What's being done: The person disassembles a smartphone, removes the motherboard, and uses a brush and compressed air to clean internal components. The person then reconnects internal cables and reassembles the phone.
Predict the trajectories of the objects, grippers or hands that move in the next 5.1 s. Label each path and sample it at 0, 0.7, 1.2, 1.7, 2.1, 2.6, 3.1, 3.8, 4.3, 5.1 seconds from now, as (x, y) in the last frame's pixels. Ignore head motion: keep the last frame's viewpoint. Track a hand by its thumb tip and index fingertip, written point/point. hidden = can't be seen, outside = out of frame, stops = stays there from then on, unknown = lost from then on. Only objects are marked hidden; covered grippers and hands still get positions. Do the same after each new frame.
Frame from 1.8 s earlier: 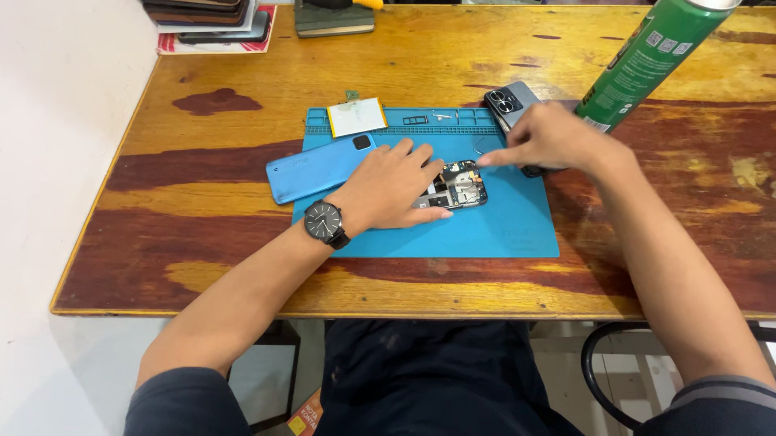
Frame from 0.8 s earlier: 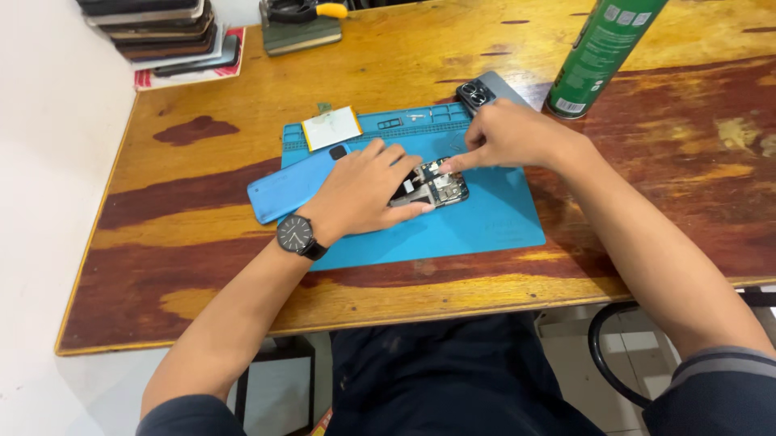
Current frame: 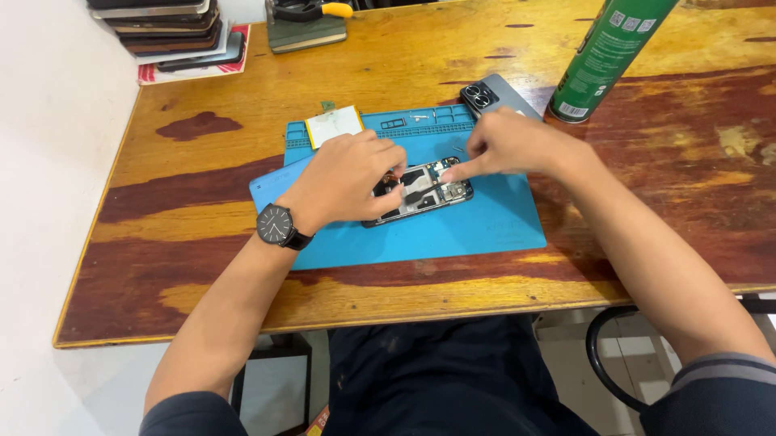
small black cleaning brush: (444, 180) (457, 175) (447, 183) (459, 177) (464, 174) (451, 177) (443, 190) (448, 185) (454, 180) (446, 163)
left hand: (398, 189)/(390, 175) (402, 212)/(398, 181) (403, 212)/(397, 182) (403, 211)/(401, 181) (403, 209)/(401, 180) (400, 208)/(403, 181) (399, 204)/(401, 181) (400, 198)/(399, 179) (383, 190)/(386, 180) (379, 189)/(382, 180)
right hand: (450, 184)/(492, 173) (465, 180)/(505, 160) (458, 183)/(499, 168) (465, 182)/(507, 170) (466, 178)/(508, 169) (458, 178)/(499, 169) (453, 186)/(499, 181) (460, 184)/(501, 173) (459, 181)/(496, 166) (449, 167)/(486, 156)

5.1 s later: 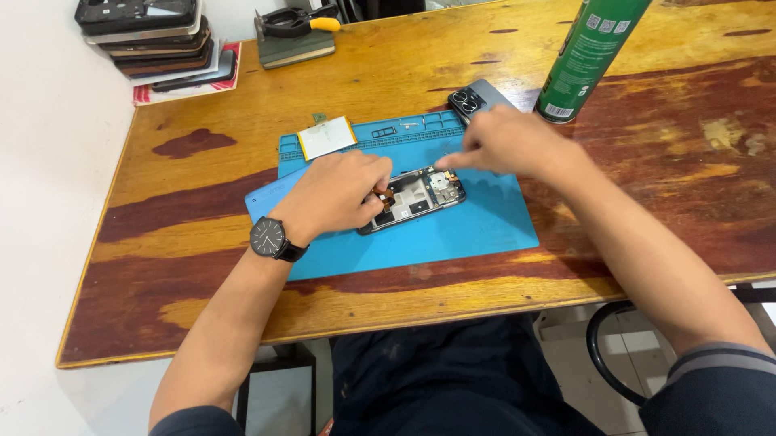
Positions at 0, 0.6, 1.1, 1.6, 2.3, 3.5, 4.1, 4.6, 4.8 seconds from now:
small black cleaning brush: (436, 168) (438, 165) (439, 182) (444, 188) (445, 171) stops
green spray can with red straw: (589, 52) (589, 52) (589, 52) (589, 52) (590, 51) (500, 98) (497, 103) stops
left hand: (371, 196)/(373, 187) (377, 202)/(376, 189) (375, 198)/(381, 187) (373, 197)/(386, 184) (374, 196)/(385, 185) (409, 215)/(400, 203) stops
right hand: (439, 172)/(476, 159) (443, 166)/(485, 157) (447, 182)/(487, 175) (450, 189)/(484, 171) outside (462, 113)/(480, 91) (459, 118)/(473, 102) stops

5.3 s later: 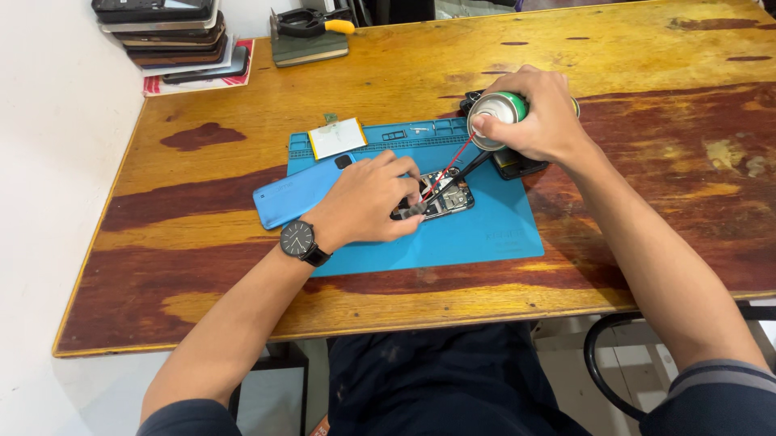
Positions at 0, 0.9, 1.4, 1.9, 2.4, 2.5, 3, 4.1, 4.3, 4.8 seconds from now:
small black cleaning brush: (460, 174) (458, 177) (458, 174) (455, 164) (482, 177) (479, 182) (454, 197) (446, 202) (463, 193) (448, 197)
green spray can with red straw: (512, 113) (583, 75) (604, 72) stops
left hand: (417, 220)/(404, 209) (416, 218)/(401, 209) (415, 213)/(402, 204) (416, 178)/(407, 169) (420, 212)/(438, 158) (417, 211)/(437, 171) (397, 204)/(403, 193) (401, 203)/(401, 195) (402, 203)/(402, 194) (406, 204)/(392, 199)
right hand: (475, 125)/(485, 107) (638, 13)/(586, 32) outside (476, 162)/(474, 122) (487, 178)/(498, 184) (481, 182)/(505, 188) (455, 200)/(489, 198) (451, 199)/(485, 195) (460, 198)/(499, 191) (453, 195)/(494, 191)

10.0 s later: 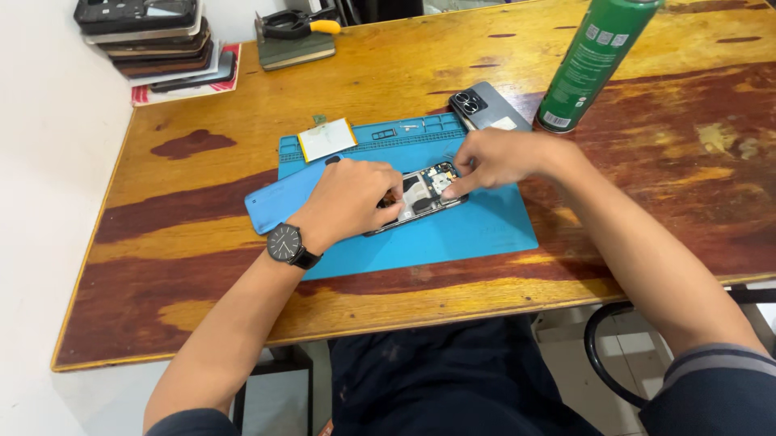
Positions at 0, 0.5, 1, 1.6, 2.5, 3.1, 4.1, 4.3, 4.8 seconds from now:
small black cleaning brush: (446, 196) (451, 172) (435, 172) (447, 185) (437, 201) (455, 185) (428, 205) (453, 184) (444, 189)
right hand: (449, 195)/(490, 184) (450, 180)/(491, 170) (435, 178)/(479, 170) (443, 189)/(485, 180) (443, 202)/(483, 191) (453, 192)/(496, 178) (433, 207)/(472, 196) (448, 192)/(493, 177) (443, 196)/(490, 182)

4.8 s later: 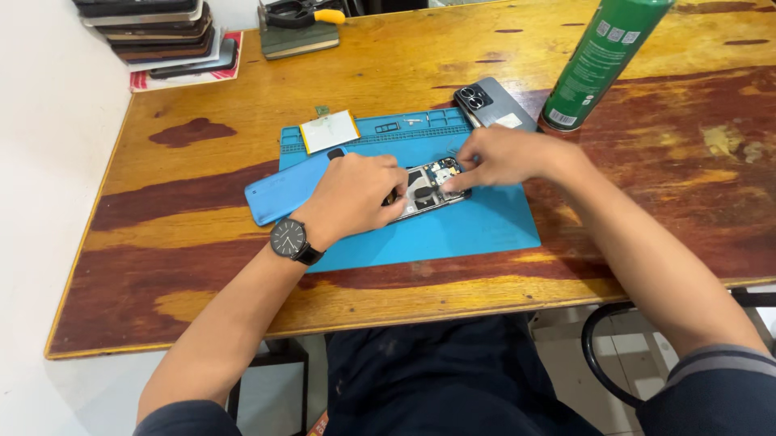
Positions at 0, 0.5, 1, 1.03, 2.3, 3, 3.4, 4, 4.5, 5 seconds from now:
small black cleaning brush: (446, 187) (439, 198) (452, 191) (458, 183) (445, 186) (444, 189) (441, 188) (461, 179) (450, 193) (457, 186)
left hand: (400, 198)/(394, 193) (411, 211)/(398, 196) (418, 224)/(398, 195) (418, 226)/(399, 195) (416, 224)/(399, 195) (416, 222)/(399, 194) (416, 221)/(398, 194) (417, 225)/(412, 202) (417, 225)/(412, 208) (415, 225)/(412, 210)
right hand: (446, 193)/(493, 180) (445, 198)/(492, 185) (452, 196)/(499, 180) (455, 195)/(502, 179) (449, 191)/(496, 174) (447, 194)/(492, 178) (445, 194)/(489, 177) (461, 189)/(509, 174) stops

